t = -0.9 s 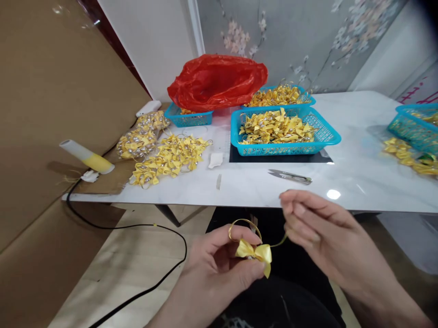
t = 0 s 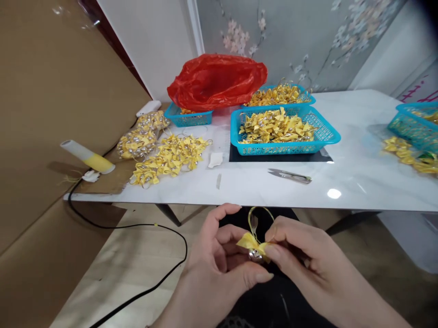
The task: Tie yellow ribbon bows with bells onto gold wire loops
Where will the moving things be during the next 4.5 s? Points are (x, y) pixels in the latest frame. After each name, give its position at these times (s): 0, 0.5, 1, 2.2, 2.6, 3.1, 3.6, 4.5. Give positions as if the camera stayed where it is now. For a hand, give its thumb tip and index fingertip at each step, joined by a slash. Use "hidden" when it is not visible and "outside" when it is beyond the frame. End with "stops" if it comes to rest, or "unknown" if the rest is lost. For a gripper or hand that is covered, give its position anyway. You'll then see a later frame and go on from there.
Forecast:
yellow ribbon bow with bell and gold loop: (255, 247) (266, 246) (256, 240) (256, 233) (264, 234) (260, 238) (259, 236) (255, 238)
left hand: (274, 271)/(239, 211) (270, 255)/(272, 256) (273, 256)/(255, 227) (245, 230)/(246, 233) (258, 228)/(259, 245) (260, 223)/(255, 248) (255, 218)/(257, 239) (254, 220)/(258, 231)
right hand: (267, 247)/(274, 266) (267, 233)/(276, 263) (264, 227)/(269, 256) (261, 226)/(266, 246) (269, 216)/(268, 232) (264, 224)/(266, 243) (257, 217)/(262, 238) (263, 218)/(257, 235)

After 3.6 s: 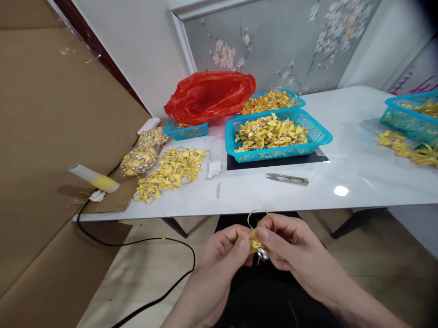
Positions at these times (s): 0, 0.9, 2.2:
yellow ribbon bow with bell and gold loop: (258, 245) (256, 247) (259, 234)
left hand: (252, 227)/(257, 248) (254, 229)/(259, 240) (250, 231)/(269, 231)
right hand: (255, 226)/(263, 247) (261, 227)/(256, 244) (252, 202)/(260, 219)

